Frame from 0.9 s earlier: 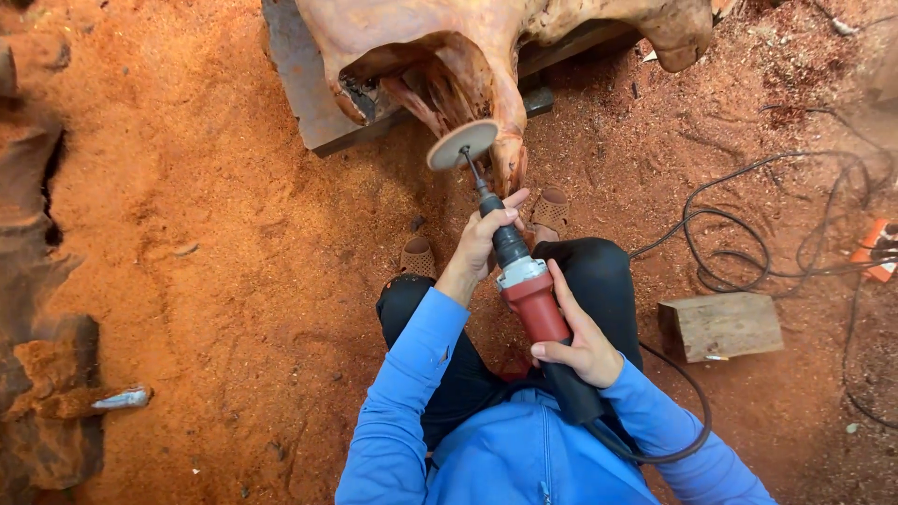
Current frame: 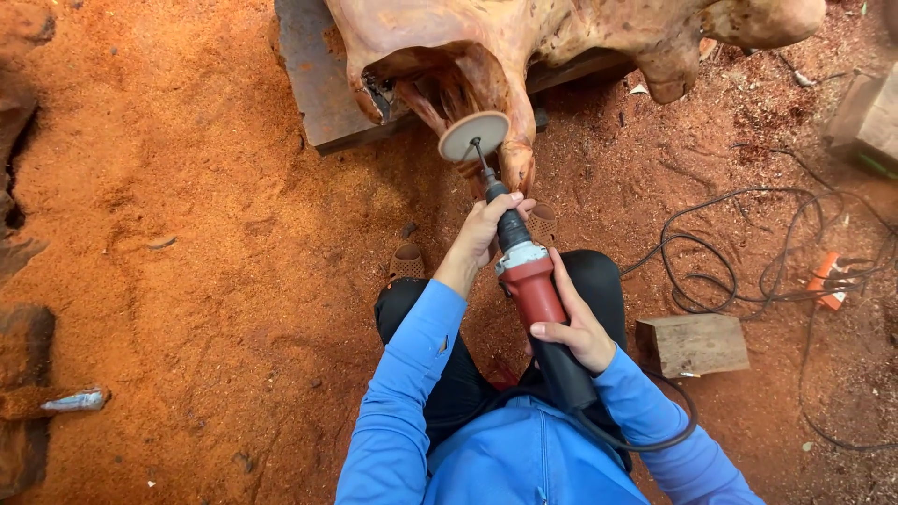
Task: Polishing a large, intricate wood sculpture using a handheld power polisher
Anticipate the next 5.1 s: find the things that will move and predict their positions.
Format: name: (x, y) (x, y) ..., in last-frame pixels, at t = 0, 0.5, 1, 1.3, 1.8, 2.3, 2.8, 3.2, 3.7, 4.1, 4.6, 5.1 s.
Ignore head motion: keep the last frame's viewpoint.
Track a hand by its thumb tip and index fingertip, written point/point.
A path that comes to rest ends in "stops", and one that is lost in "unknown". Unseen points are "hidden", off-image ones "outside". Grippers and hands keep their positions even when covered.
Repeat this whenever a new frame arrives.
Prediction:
red and black handheld power polisher: (523, 262) (528, 281) (530, 289) (534, 309) (543, 301) (562, 291) (553, 283) (553, 289) (554, 291) (557, 287) (550, 272) (558, 286)
left hand: (525, 198)/(532, 221) (525, 219)/(530, 238) (526, 227)/(534, 245) (527, 245)/(537, 229) (540, 234)/(536, 214) (564, 225)/(541, 201) (550, 220)/(529, 197) (555, 228)/(533, 209) (557, 234)/(537, 220) (561, 229)/(541, 215) (551, 212)/(530, 196) (553, 220)/(540, 211)
right hand: (530, 335)/(549, 248) (535, 357)/(550, 267) (537, 365)/(552, 274) (544, 383)/(561, 294) (549, 384)/(567, 289) (581, 367)/(588, 278) (577, 354)/(584, 271) (577, 358)/(583, 276) (576, 361)/(583, 281) (580, 355)/(587, 276) (575, 339)/(584, 260) (578, 360)/(583, 274)

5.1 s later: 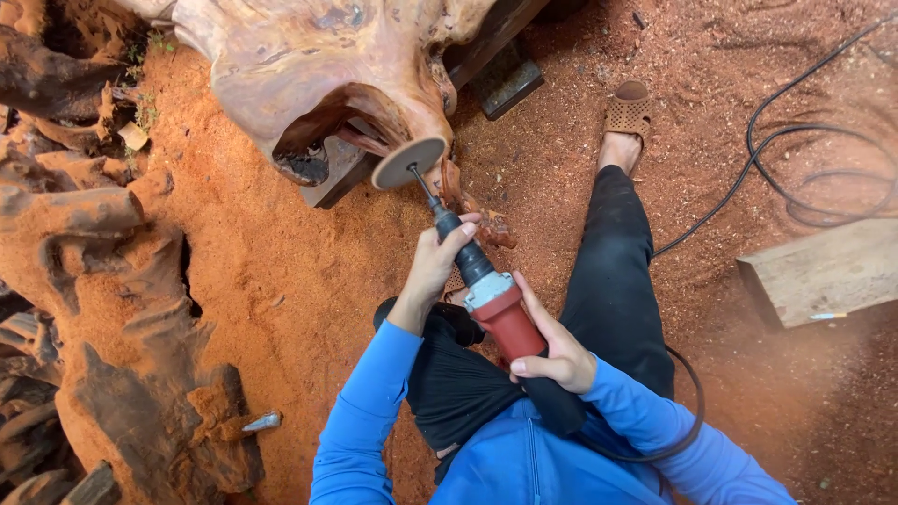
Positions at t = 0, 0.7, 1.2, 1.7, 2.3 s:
red and black handheld power polisher: (492, 293) (469, 285) (456, 269) (454, 262) (476, 208)
left hand: (475, 225)/(476, 214) (488, 227)/(491, 210) (476, 212)/(477, 191) (443, 197)/(458, 207) (482, 147)/(482, 154)
right hand: (507, 373)/(512, 275) (459, 354)/(501, 272) (442, 336)/(488, 254) (461, 329)/(482, 233) (480, 260)/(506, 190)

